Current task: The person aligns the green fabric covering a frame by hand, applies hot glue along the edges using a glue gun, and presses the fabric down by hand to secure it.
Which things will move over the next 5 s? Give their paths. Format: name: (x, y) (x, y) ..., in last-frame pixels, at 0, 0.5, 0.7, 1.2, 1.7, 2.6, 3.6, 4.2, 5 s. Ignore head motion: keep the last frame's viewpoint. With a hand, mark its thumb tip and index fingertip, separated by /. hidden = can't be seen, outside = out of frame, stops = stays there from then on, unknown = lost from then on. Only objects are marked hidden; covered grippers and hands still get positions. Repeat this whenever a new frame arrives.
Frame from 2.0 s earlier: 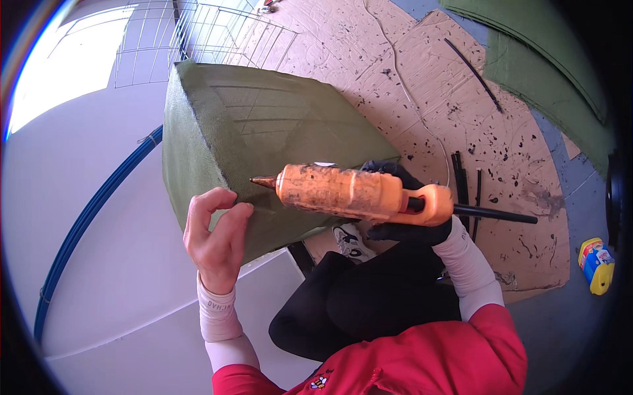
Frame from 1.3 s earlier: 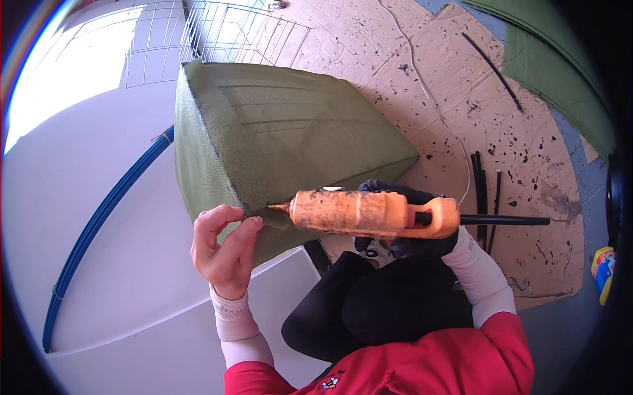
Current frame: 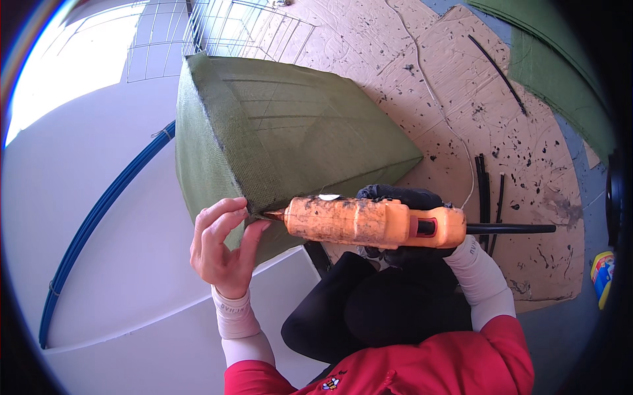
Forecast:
orange hot glue gun: (374, 223) (376, 226) (378, 227) (381, 225) (386, 222) (381, 226) (386, 225) (398, 216) (523, 186)
left hand: (265, 218)/(240, 212) (257, 221)/(258, 216) (252, 222)/(256, 218) (250, 219)/(255, 216) (255, 221)/(260, 218) (254, 218)/(255, 215) (253, 222)/(256, 217) (259, 220)/(261, 216) (258, 216)/(260, 214)
right hand: (377, 246)/(358, 198) (382, 254)/(364, 206) (380, 263)/(366, 208) (382, 261)/(371, 206) (393, 258)/(380, 205) (390, 259)/(378, 207) (395, 249)/(388, 207) (397, 252)/(389, 199) (532, 188)/(521, 175)

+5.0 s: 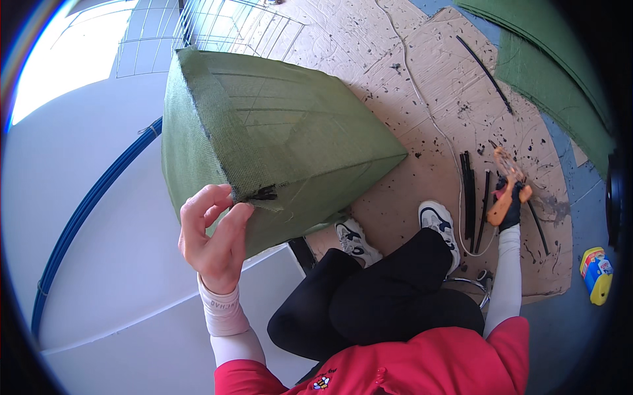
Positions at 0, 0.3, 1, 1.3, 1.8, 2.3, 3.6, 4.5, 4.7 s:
orange hot glue gun: (511, 184) (525, 196) stops
left hand: (244, 206)/(247, 203) (239, 207)/(244, 203) (248, 210)/(250, 206) (248, 209)/(250, 203) (251, 213)/(250, 207) (255, 215)/(249, 192) (259, 196)/(253, 178) (260, 193)/(255, 168) (265, 190)/(255, 166)
right hand: (520, 186)/(509, 174) (536, 208)/(531, 210) (280, 226)/(295, 196) (274, 216)/(294, 200) (276, 224)/(286, 206) (274, 226)/(289, 211) (328, 205)/(333, 216) (292, 213)/(295, 169) (297, 192)/(301, 145)

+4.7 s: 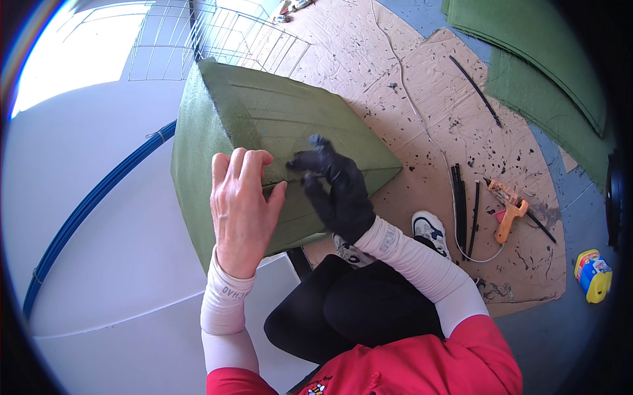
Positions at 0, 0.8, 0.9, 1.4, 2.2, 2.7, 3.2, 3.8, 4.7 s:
green fabric-covered wire frame: (272, 148) (264, 157) (260, 159) (250, 169) (246, 182) (239, 195) (240, 201) (234, 210) (234, 194)
left hand: (271, 188)/(265, 164) (277, 185)/(261, 145) (276, 187)/(257, 143) (266, 194)/(225, 164) (269, 190)/(226, 165) (273, 176)/(234, 148) (278, 172)/(235, 142) (278, 173)/(236, 147) (277, 196)/(238, 175)
right hand: (297, 192)/(303, 150) (267, 186)/(258, 156) (267, 186)/(253, 156) (267, 191)/(251, 155) (283, 183)/(259, 135) (295, 170)/(270, 119) (283, 177)/(275, 115) (300, 121)/(305, 92) (273, 112)/(282, 92)

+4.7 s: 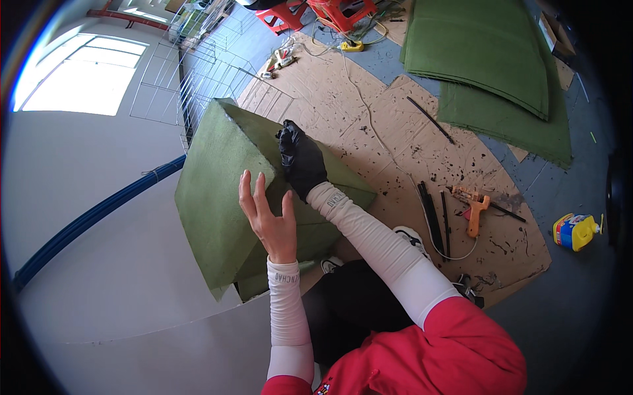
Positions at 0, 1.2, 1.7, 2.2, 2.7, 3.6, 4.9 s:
green fabric-covered wire frame: (252, 196) (258, 190) (237, 177) (231, 171) (231, 179) (289, 267) (289, 267)
left hand: (286, 196)/(262, 174) (268, 244)/(246, 235) (244, 265)/(226, 261) (231, 281)/(218, 273) (225, 287)/(216, 273) (229, 275)/(220, 263) (395, 261)/(390, 230)
right hand: (283, 137)/(287, 126) (307, 134)/(301, 130) (231, 102)/(235, 106) (258, 97)/(251, 107) (251, 103)/(252, 103) (397, 119)/(385, 116) (449, 146)/(399, 122)

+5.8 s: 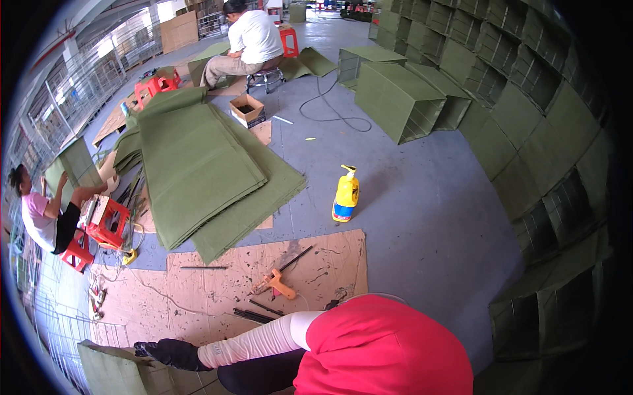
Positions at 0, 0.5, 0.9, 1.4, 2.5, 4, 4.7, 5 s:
green fabric-covered wire frame: (143, 375) (142, 382) (148, 370) outside (137, 392) (157, 389) (152, 386) outside
left hand: outside outside outside/(142, 392) unknown
right hand: (144, 349)/(145, 353) (137, 365)/(134, 364) (151, 344)/(138, 350) (189, 379)/(175, 385) (130, 363)/(115, 354) (175, 323)/(173, 328) (102, 347)/(103, 347) (101, 354)/(101, 348)

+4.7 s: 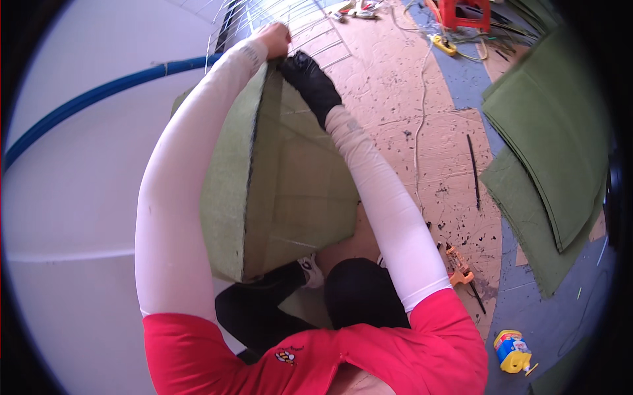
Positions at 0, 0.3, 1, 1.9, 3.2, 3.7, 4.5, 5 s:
green fabric-covered wire frame: (275, 173) (268, 179) (247, 176) (316, 160) (242, 218) (239, 217) (235, 205) (235, 204)
left hand: (284, 57)/(288, 41) (275, 56)/(279, 46) (143, 83)/(146, 74) (284, 46)/(285, 33) (254, 263)/(244, 237) (255, 258)/(241, 231) (252, 261)/(235, 232) (252, 257)/(234, 230)
right hand: (288, 64)/(289, 60) (275, 67)/(286, 59) (280, 184)/(287, 154) (460, 276)/(457, 284) (470, 286)/(473, 296) (433, 248)/(448, 236) (267, 245)/(286, 218) (267, 245)/(286, 217)

